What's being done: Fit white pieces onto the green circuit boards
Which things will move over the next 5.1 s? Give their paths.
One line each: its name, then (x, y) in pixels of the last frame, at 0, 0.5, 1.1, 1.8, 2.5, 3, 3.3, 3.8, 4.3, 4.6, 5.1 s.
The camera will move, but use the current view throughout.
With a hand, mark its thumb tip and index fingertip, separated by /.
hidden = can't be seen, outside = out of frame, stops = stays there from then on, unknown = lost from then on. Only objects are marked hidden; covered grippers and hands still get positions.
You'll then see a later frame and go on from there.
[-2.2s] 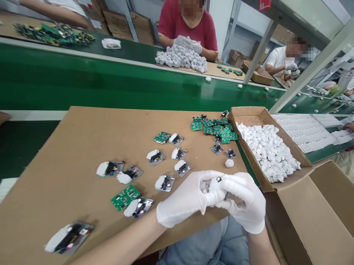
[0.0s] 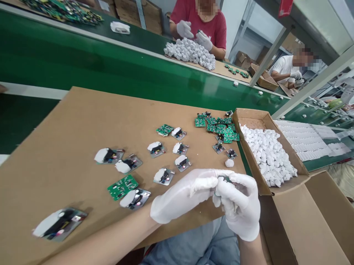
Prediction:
green circuit board with white piece: (223, 187) (225, 185) (216, 185) (218, 192) (220, 169) hidden (204, 99) (242, 100) stops
small green circuit board: hidden hidden hidden hidden hidden (187, 194) (187, 194) (198, 190) (216, 174) (214, 169) (224, 170)
white piece: hidden hidden hidden hidden hidden hidden hidden hidden hidden (267, 135) (241, 165)
left hand: (228, 183)/(237, 191) (224, 173)/(231, 189) (215, 175)/(219, 189) (216, 183)/(224, 190) (208, 157)/(217, 176) (208, 147)/(214, 151) (204, 148)/(206, 148) (204, 202)/(201, 195) (212, 181)/(222, 166) (217, 179)/(223, 157) (231, 168)/(231, 154)

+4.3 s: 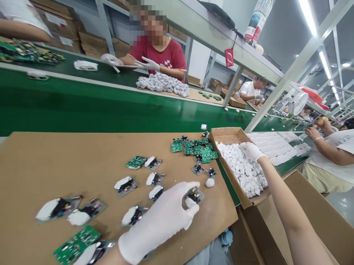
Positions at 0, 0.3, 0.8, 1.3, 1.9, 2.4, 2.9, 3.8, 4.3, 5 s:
small green circuit board: (194, 197) (190, 193) (198, 192) (190, 199) (189, 201) (191, 207) (192, 205) (188, 208) (194, 204) (194, 202)
white piece: hidden (243, 148) (215, 183) (211, 197) (198, 199) (198, 209) (199, 208) (191, 213) (201, 208) (200, 204)
left hand: (191, 207)/(201, 188) (195, 203)/(201, 179) (204, 188)/(207, 174) (196, 196)/(203, 183) (198, 198)/(200, 186) (200, 205)/(207, 187) (205, 202)/(199, 212) (202, 209)/(192, 216) (201, 193)/(198, 216) (199, 192)/(197, 213)
right hand: (240, 149)/(240, 146) (240, 148)/(241, 146) (219, 180)/(216, 178) (210, 200)/(207, 186) (177, 240)/(205, 177) (200, 242)/(234, 185) (196, 216)/(199, 194) (189, 220)/(195, 191) (199, 215)/(201, 197) (193, 219)/(198, 192)

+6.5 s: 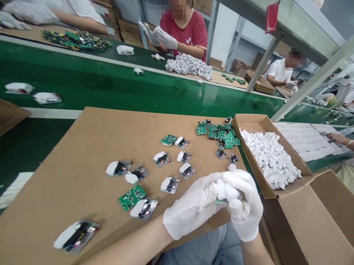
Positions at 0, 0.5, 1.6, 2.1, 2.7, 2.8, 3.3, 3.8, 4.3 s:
small green circuit board: (225, 193) (222, 191) (226, 190) (225, 193) (229, 197) (230, 198) (223, 190) stops
left hand: (227, 184)/(230, 202) (225, 182)/(233, 189) (223, 180)/(221, 196) (229, 187)/(226, 191) (238, 196)/(222, 208) (229, 191)/(223, 206) (217, 175)/(220, 194) (226, 194)/(222, 184) (231, 203)/(219, 187)
right hand: (234, 203)/(226, 177) (226, 198)/(221, 178) (236, 201)/(233, 167) (233, 192)/(225, 184) (225, 211)/(216, 178) (225, 214)/(219, 173) (216, 208)/(217, 169) (225, 223)/(232, 174) (223, 204)/(232, 184)

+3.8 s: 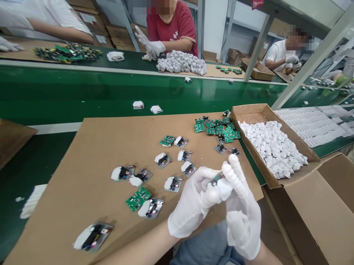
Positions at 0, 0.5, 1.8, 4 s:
white piece: (224, 189) (226, 192) (221, 179) hidden
left hand: (221, 190)/(219, 180) (228, 198)/(215, 183) (206, 170)/(214, 185) unknown
right hand: (222, 219)/(228, 168) (222, 199)/(228, 179) (218, 191)/(219, 155) (251, 142)/(245, 140)

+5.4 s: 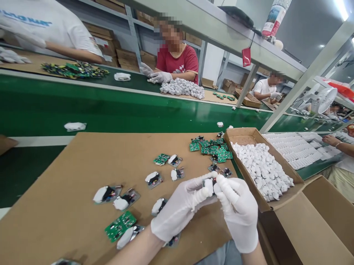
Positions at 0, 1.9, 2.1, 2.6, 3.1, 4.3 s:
small green circuit board: (211, 187) (216, 199) (216, 199) (211, 201) (210, 204) (211, 206)
white piece: (217, 188) (220, 196) (219, 196) (214, 198) (214, 201) (215, 204)
left hand: (214, 185)/(220, 176) (209, 188)/(215, 208) (214, 188)/(213, 206) (211, 192)/(215, 202) (206, 193)/(212, 206) (204, 197)/(210, 208)

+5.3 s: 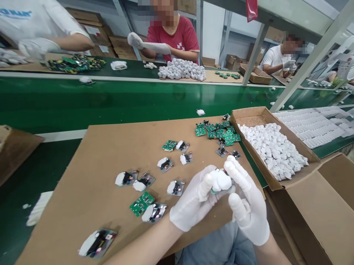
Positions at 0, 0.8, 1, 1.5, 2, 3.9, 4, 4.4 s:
small green circuit board: (221, 183) (214, 188) (214, 191) (217, 188) (213, 156) (227, 107) stops
white piece: (223, 181) (217, 187) (216, 189) (219, 184) (214, 156) (227, 106) stops
left hand: (210, 176)/(214, 191) (209, 171)/(214, 190) (214, 173)/(211, 189) (212, 171)/(221, 189) (196, 152)/(212, 171) (229, 187)/(226, 182) (234, 183)/(231, 178) (224, 175)/(227, 162)
right hand: (223, 201)/(229, 165) (213, 197)/(209, 169) (211, 195)/(207, 170) (214, 186)/(211, 161) (210, 151)/(209, 133) unknown

